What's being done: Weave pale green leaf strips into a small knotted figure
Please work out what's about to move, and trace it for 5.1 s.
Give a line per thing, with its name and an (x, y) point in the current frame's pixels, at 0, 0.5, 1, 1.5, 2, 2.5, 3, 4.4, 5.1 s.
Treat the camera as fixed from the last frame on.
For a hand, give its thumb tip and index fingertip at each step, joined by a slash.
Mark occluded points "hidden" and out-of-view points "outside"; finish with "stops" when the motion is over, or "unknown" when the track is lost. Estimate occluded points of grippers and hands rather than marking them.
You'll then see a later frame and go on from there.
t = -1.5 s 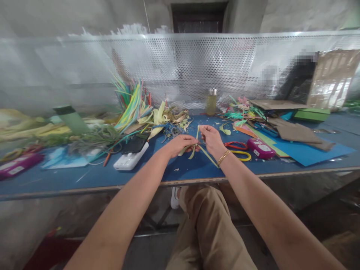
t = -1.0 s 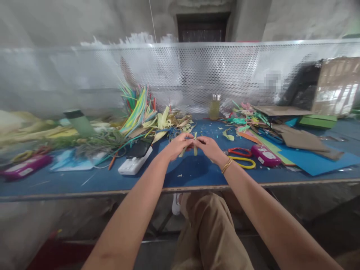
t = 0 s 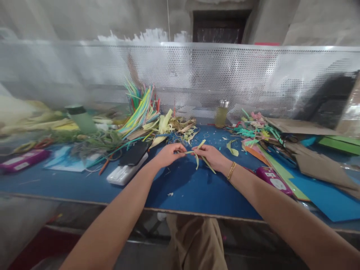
pale green knotted leaf strips: (195, 151) (192, 157) (192, 150) (191, 154) (195, 155) (197, 154) (200, 155) (197, 148) (195, 143)
left hand: (187, 155)/(186, 154) (192, 161)/(194, 158) (195, 153)/(196, 150) (194, 154)/(191, 156) (196, 158)/(194, 161) (201, 158)/(198, 158) (203, 157)/(202, 158) (192, 149)/(196, 147) (195, 146)/(191, 134)
right hand: (193, 152)/(194, 151) (195, 158)/(197, 152) (199, 150)/(198, 153) (200, 150)/(198, 153) (196, 153)/(196, 152) (196, 149)/(200, 154) (201, 144)/(204, 150) (201, 151)/(206, 160) (199, 152)/(203, 159)

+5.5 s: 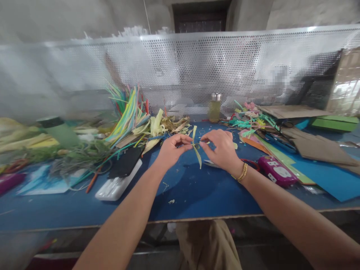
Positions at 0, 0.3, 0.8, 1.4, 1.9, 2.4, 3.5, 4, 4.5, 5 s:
pale green knotted leaf strips: (194, 145) (195, 148) (193, 150) (191, 148) (190, 146) (196, 149) (195, 150) (196, 155) (196, 154) (199, 141)
left hand: (193, 147)/(192, 142) (195, 149)/(194, 143) (196, 154)/(191, 156) (193, 154)/(195, 156) (194, 152)/(199, 149) (196, 153)/(196, 153) (196, 154)/(197, 150) (194, 157)/(188, 151) (190, 155)/(183, 151) (180, 135)/(182, 142)
right hand: (201, 144)/(202, 145) (198, 147)/(199, 149) (198, 151)/(200, 154) (199, 152)/(198, 155) (198, 148)/(200, 152) (201, 142)/(200, 146) (200, 144)/(195, 144) (196, 157)/(198, 158) (195, 155)/(198, 157) (202, 142)/(203, 139)

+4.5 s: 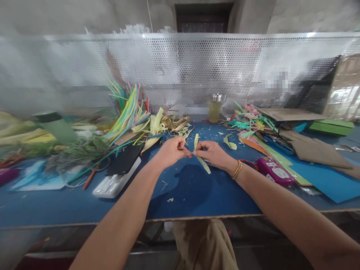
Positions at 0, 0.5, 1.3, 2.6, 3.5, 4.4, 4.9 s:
pale green knotted leaf strips: (195, 153) (199, 140) (191, 147) (194, 151) (195, 153) (191, 139) (192, 140)
left hand: (190, 154)/(183, 150) (180, 134)/(183, 140) (196, 150)/(194, 145) (197, 150)/(195, 154) (198, 152)/(197, 155) (193, 141)/(193, 141) (193, 142)/(192, 142)
right hand: (195, 154)/(198, 156) (202, 141)/(203, 139) (199, 145)/(202, 146) (198, 150)/(199, 155) (199, 151)/(202, 158) (200, 142)/(195, 147) (199, 145)/(192, 140)

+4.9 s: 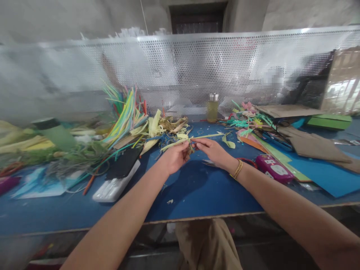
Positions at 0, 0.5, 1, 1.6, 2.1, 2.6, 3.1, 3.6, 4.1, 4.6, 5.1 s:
pale green knotted leaf strips: (190, 140) (189, 140) (191, 143) (194, 144) (194, 145) (194, 146) (194, 146) (193, 148) (193, 149) stops
left hand: (191, 143)/(190, 143) (191, 142)/(190, 142) (194, 145)/(193, 146) (194, 147)/(193, 145) (196, 150)/(193, 145) (197, 148)/(194, 147) (196, 147)/(193, 148) (195, 147)/(191, 150) (194, 150)/(190, 152) (196, 151)/(194, 152) (198, 153)/(195, 154)
right hand: (197, 146)/(190, 140) (196, 146)/(190, 141) (196, 144)/(193, 140) (197, 144)/(195, 143) (198, 144)/(197, 145) (197, 145)/(197, 147) (197, 147)/(197, 149) (197, 148)/(198, 152) (198, 149)/(200, 155) (194, 146)/(196, 151) (194, 144)/(199, 149)

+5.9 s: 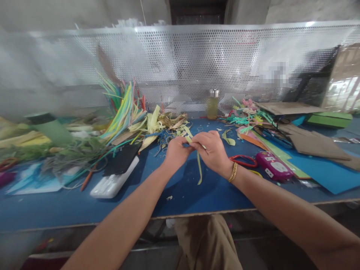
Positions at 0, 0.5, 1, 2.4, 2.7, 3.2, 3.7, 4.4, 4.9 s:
pale green knotted leaf strips: (193, 145) (192, 143) (191, 140) stops
left hand: (195, 146)/(196, 148) (194, 142)/(194, 142) (194, 142)/(193, 139) (193, 141)/(194, 138) (194, 141)/(192, 139) (194, 140)/(192, 138) (194, 141)/(191, 138) (193, 142)/(191, 141) (193, 139)/(192, 138)
right hand: (192, 143)/(191, 147) (189, 144)/(194, 137) (195, 145)/(198, 152) (197, 136)/(198, 143) (196, 138)/(196, 142) (197, 138)/(198, 139) (194, 140)/(195, 141) (195, 142)/(194, 145) (196, 139)/(195, 142)

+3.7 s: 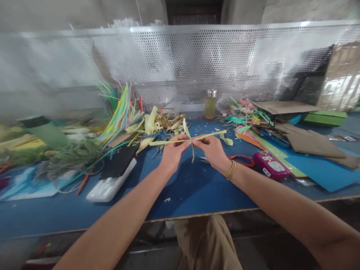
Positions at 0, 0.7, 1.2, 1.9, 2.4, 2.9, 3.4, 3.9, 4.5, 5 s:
pale green knotted leaf strips: (191, 140) (190, 141) (190, 139) (183, 137) (187, 140) stops
left hand: (192, 141)/(188, 138) (191, 143)/(189, 142) (191, 140)/(190, 139) (185, 139)/(185, 138) (186, 142)/(185, 141) (183, 141)/(181, 140) (183, 139)/(181, 139) (185, 141)/(182, 140) stops
right hand: (192, 141)/(193, 142) (192, 142)/(192, 145) (194, 139)/(193, 143) (207, 130)/(200, 132) (198, 133)/(195, 147) (195, 141)/(196, 146) (198, 136)/(202, 146) (193, 139)/(193, 143) (196, 142)/(197, 141) (191, 142)/(192, 145)

